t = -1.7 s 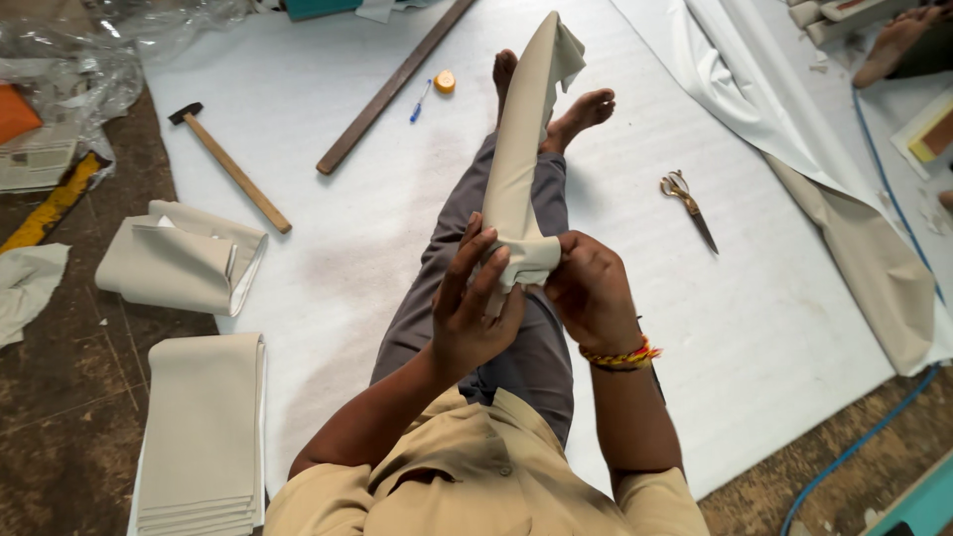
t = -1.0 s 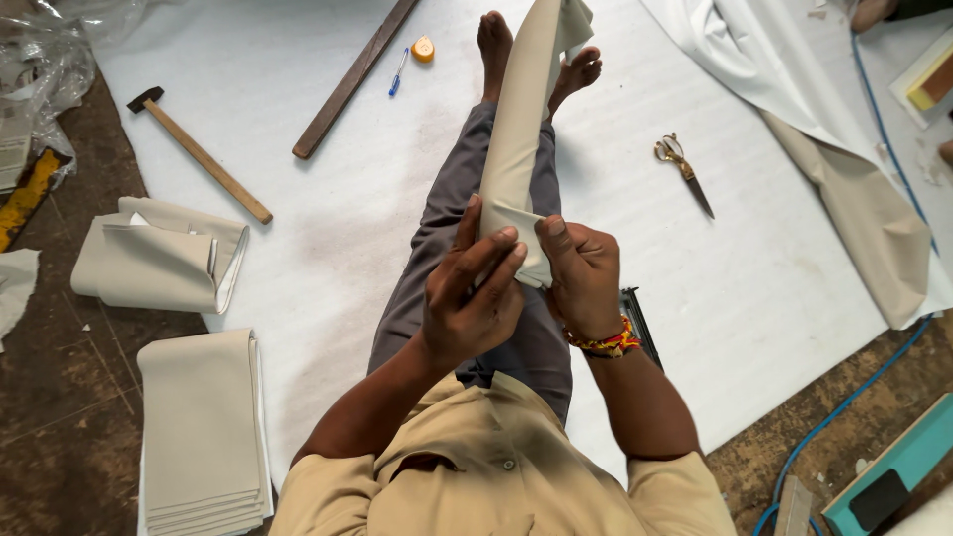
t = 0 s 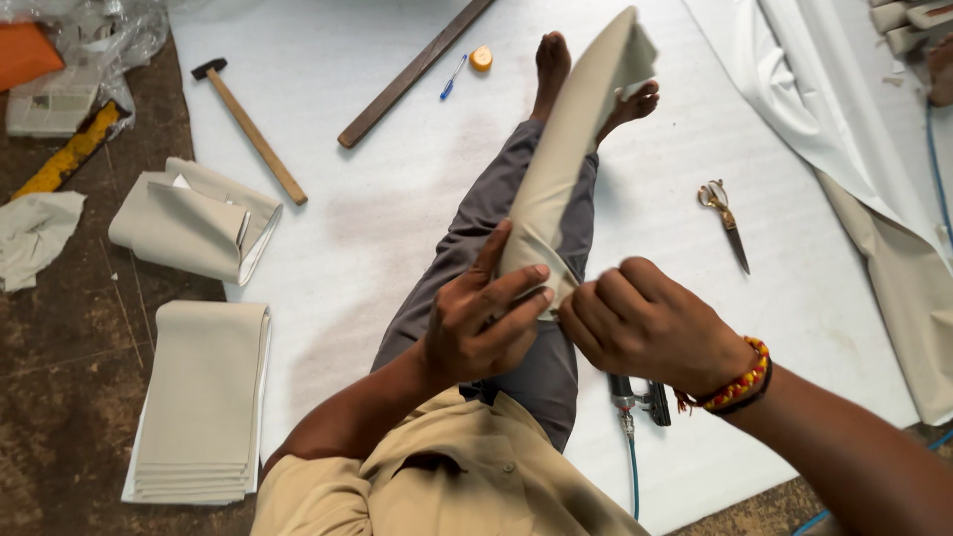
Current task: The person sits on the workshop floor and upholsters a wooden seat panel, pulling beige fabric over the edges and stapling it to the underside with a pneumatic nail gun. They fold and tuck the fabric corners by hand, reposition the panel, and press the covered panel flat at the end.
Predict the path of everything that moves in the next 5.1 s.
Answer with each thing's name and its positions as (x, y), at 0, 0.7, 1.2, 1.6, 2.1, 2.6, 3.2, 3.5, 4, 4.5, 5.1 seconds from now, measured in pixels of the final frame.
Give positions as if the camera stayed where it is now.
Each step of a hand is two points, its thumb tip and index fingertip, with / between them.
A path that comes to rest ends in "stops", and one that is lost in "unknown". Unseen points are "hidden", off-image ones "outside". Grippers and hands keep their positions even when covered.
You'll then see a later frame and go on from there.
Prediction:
wooden seat panel with beige fabric: (569, 161) (575, 161) (571, 162) (577, 158) (595, 163) (596, 162) (587, 163) (584, 169) (589, 180) (573, 183) (575, 189)
gray and red pneumatic nail gun: (637, 390) (637, 390) (637, 390) (637, 390) (637, 390) (637, 390) (637, 390) (637, 390) (631, 366) (663, 336) (597, 325)
left hand: (534, 303)/(541, 295) (540, 301)/(538, 297) (530, 301)/(527, 256) (553, 285)/(519, 216) (580, 302)/(568, 268) (560, 291)/(569, 291) (560, 281)/(539, 219) (555, 291)/(542, 237) (539, 281)/(526, 232) (529, 273)/(507, 220) (521, 272)/(494, 214)
right hand: (586, 292)/(607, 311) (567, 274)/(554, 305) (566, 282)/(550, 312) (564, 282)/(536, 297) (596, 274)/(579, 306) (611, 275)/(615, 320) (573, 270)/(561, 295) (572, 279)/(561, 303) (590, 365)/(627, 366) (652, 357)/(652, 352) (604, 372)/(593, 335)

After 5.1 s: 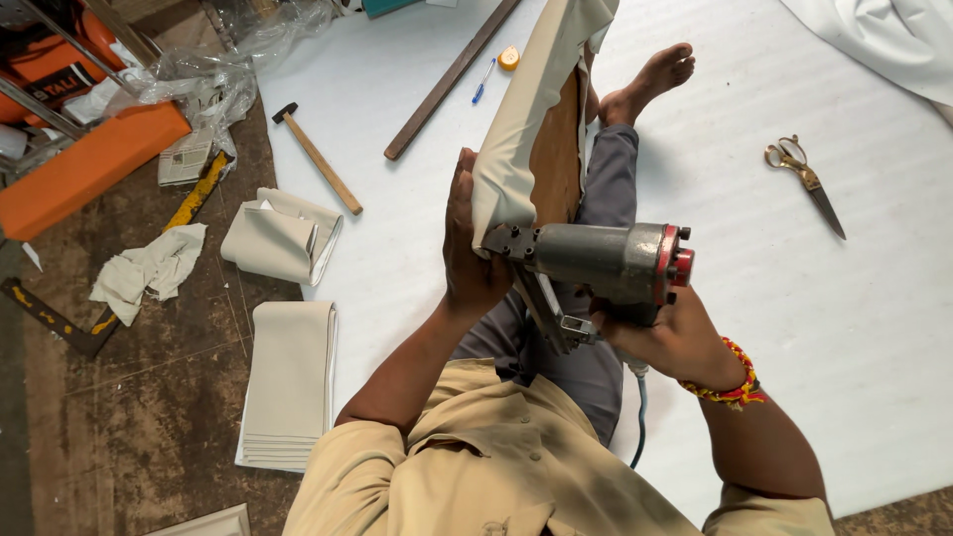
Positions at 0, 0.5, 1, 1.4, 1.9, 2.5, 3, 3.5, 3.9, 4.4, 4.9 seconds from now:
wooden seat panel with beige fabric: (539, 141) (536, 131) (535, 129) (538, 127) (533, 128) (539, 129) (579, 135) (607, 155) (647, 187) (663, 195) (673, 196)
gray and red pneumatic nail gun: (596, 280) (602, 276) (605, 271) (609, 269) (604, 263) (725, 299) (681, 354) (698, 376) stops
left hand: (503, 229)/(464, 174) (507, 223)/(469, 172) (511, 226)/(471, 173) (513, 225)/(476, 172) (516, 219)/(446, 168) (527, 222)/(468, 170) (611, 268)/(551, 187) (611, 277)/(589, 193) (677, 293)/(683, 225) (685, 303)/(669, 223) (688, 333)/(713, 213)
right hand: (606, 327)/(592, 290) (611, 318)/(599, 287) (612, 315)/(595, 281) (619, 313)/(601, 277) (615, 313)/(596, 275) (709, 312)/(730, 295) (648, 328)/(667, 329) (682, 157)/(631, 199) (757, 193)/(717, 211) (746, 202)/(692, 207) (751, 218)/(702, 215)

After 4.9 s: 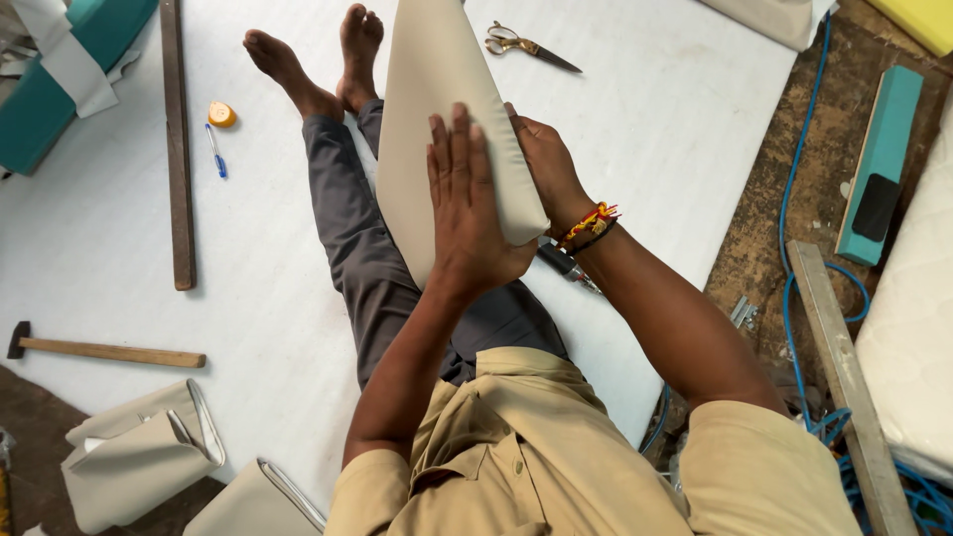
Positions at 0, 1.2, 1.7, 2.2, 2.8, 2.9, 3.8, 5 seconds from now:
wooden seat panel with beige fabric: (444, 134) (392, 111) (374, 107) (405, 122) (371, 137) (361, 132) (314, 142) (331, 176)
gray and red pneumatic nail gun: (557, 259) (557, 259) (557, 259) (557, 259) (557, 259) (557, 259) (557, 259) (565, 232)
left hand: (540, 225)/(479, 126) (509, 219)/(476, 122) (438, 229)/(394, 117) (476, 211)/(434, 102) (461, 241)/(327, 144) (455, 240)/(325, 129) (260, 144)/(235, 88) (307, 201)/(259, 123)
right hand: (510, 108)/(478, 131) (435, 126)/(402, 145) (395, 129)/(371, 162) (413, 79)/(397, 112) (374, 78)/(361, 114) (365, 79)/(347, 108) (304, 97)/(308, 131) (518, 216)/(542, 210)

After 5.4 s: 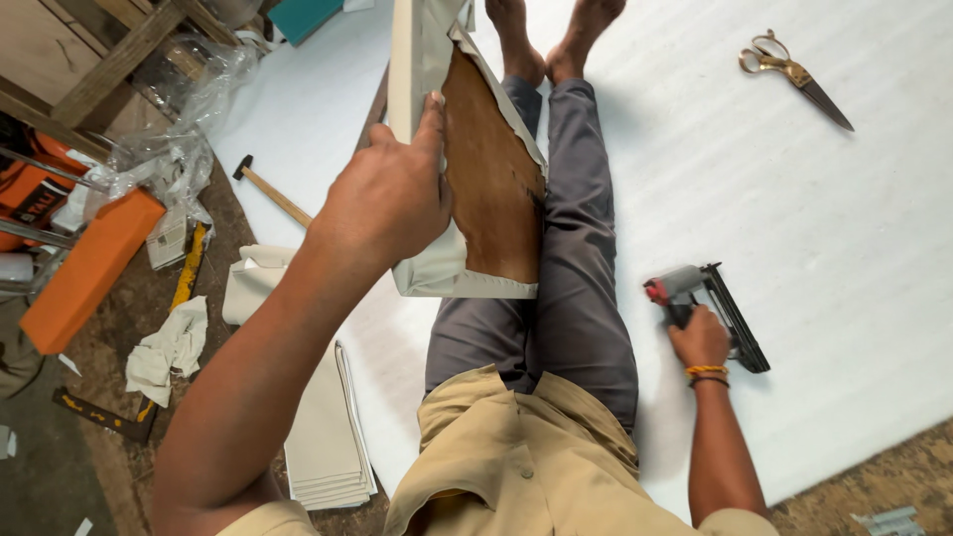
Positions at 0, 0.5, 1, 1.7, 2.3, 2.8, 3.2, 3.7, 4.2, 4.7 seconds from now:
wooden seat panel with beige fabric: (472, 161) (474, 161) (469, 165) (460, 162) (478, 131) (501, 124) (420, 183) (565, 178) (612, 295) (614, 314)
gray and red pneumatic nail gun: (704, 310) (600, 94) (540, 83) (511, 116) (728, 300) (757, 348) stops
left hand: (434, 176)/(428, 91) (430, 180)/(424, 91) (425, 189)/(415, 104) (418, 187)/(412, 157) (464, 228)/(422, 129) (505, 271)/(445, 166) (426, 309)/(362, 212) (466, 41)/outside (728, 200)/(806, 179) (753, 350)/(794, 338)
right hand: (668, 322)/(695, 312) (584, 145)/(577, 105) (552, 133)/(547, 105) (532, 159)/(521, 123) (705, 299)/(726, 274) (592, 219)/(592, 195) (549, 162)/(629, 36) (624, 260)/(641, 241) (566, 395)/(556, 365) (693, 443)/(692, 384)

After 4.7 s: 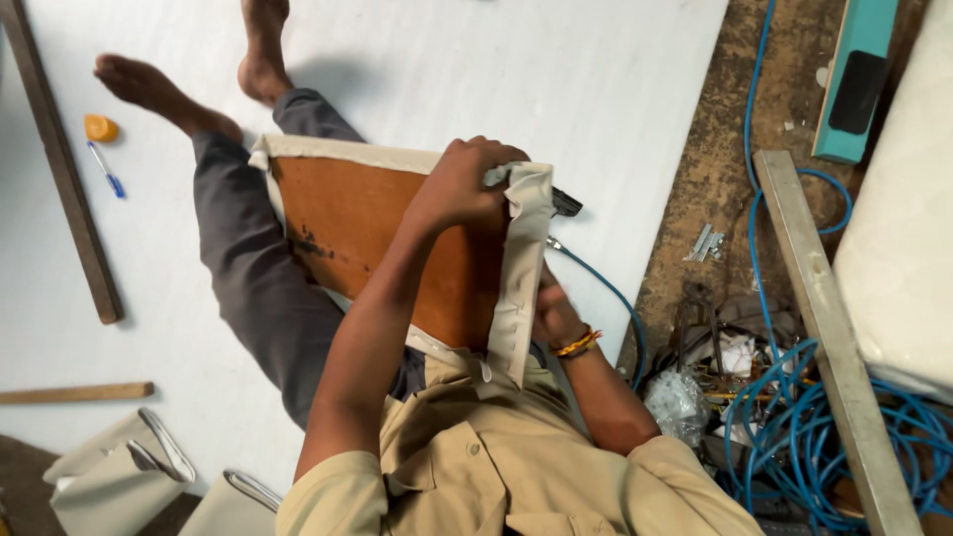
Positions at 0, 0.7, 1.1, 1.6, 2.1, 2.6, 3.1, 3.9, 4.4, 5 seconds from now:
wooden seat panel with beige fabric: (405, 246) (405, 247) (410, 238) (417, 205) (409, 203) (408, 200) (402, 204) (398, 211) (396, 206) (385, 217)
left hand: (509, 193)/(525, 163) (487, 183)/(484, 186) (486, 174)/(487, 179) (485, 138)/(483, 158) (481, 130)/(472, 164) (478, 123)/(467, 158) (479, 120)/(469, 158) (490, 119)/(481, 154) (489, 110)/(482, 141) (496, 102)/(492, 128)
right hand: (536, 294)/(512, 253) (473, 305)/(479, 238) (483, 229)/(453, 203) (497, 239)/(521, 180) (497, 253)/(520, 187) (492, 238)/(516, 166) (502, 213)/(510, 143) (527, 135)/(494, 127) (541, 153)/(536, 151) (550, 192)/(567, 186)

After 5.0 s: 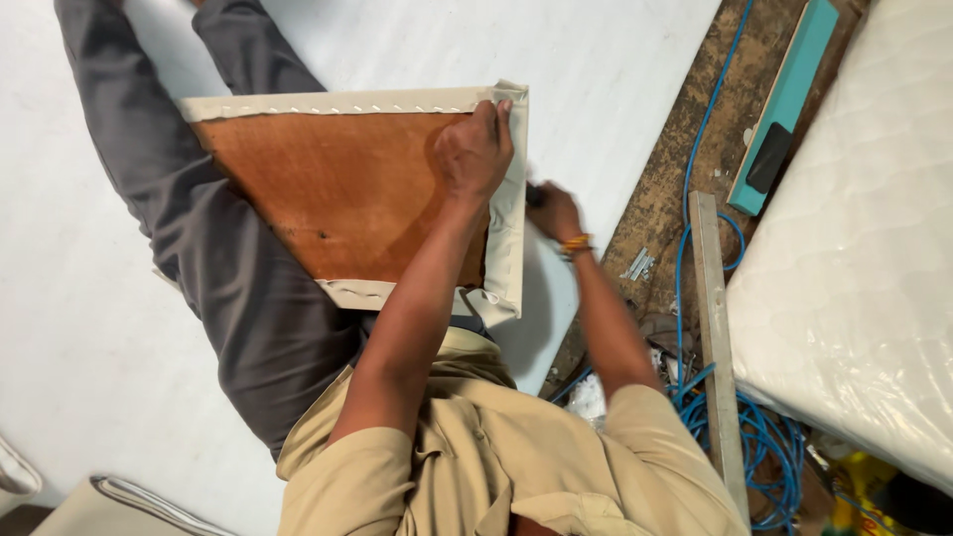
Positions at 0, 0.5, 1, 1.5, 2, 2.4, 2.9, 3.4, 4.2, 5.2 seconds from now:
wooden seat panel with beige fabric: (351, 201) (350, 197) (349, 198) (348, 195) (367, 199) (400, 192) (381, 189) (375, 187) (353, 200) (357, 195)
gray and red pneumatic nail gun: (536, 199) (599, 118) (581, 118) (565, 127) (570, 213) (554, 224) (554, 224) (554, 224) (616, 190) (608, 204)
left hand: (506, 101)/(492, 127) (515, 100)/(502, 124) (518, 99)/(507, 124) (514, 103)/(499, 127) (523, 117)/(498, 142) (509, 158)/(491, 175) (489, 154)/(473, 181) (503, 148)/(483, 177) (511, 148)/(493, 177) (508, 157)/(487, 179)
right hand: (519, 195)/(534, 191) (638, 158)/(636, 132) (624, 160)/(620, 132) (611, 163)/(601, 133) (550, 229)/(571, 200) (486, 212)/(493, 193) (477, 161)/(453, 143) (556, 185)/(546, 175) (631, 226)/(635, 193) (595, 233)/(620, 205)

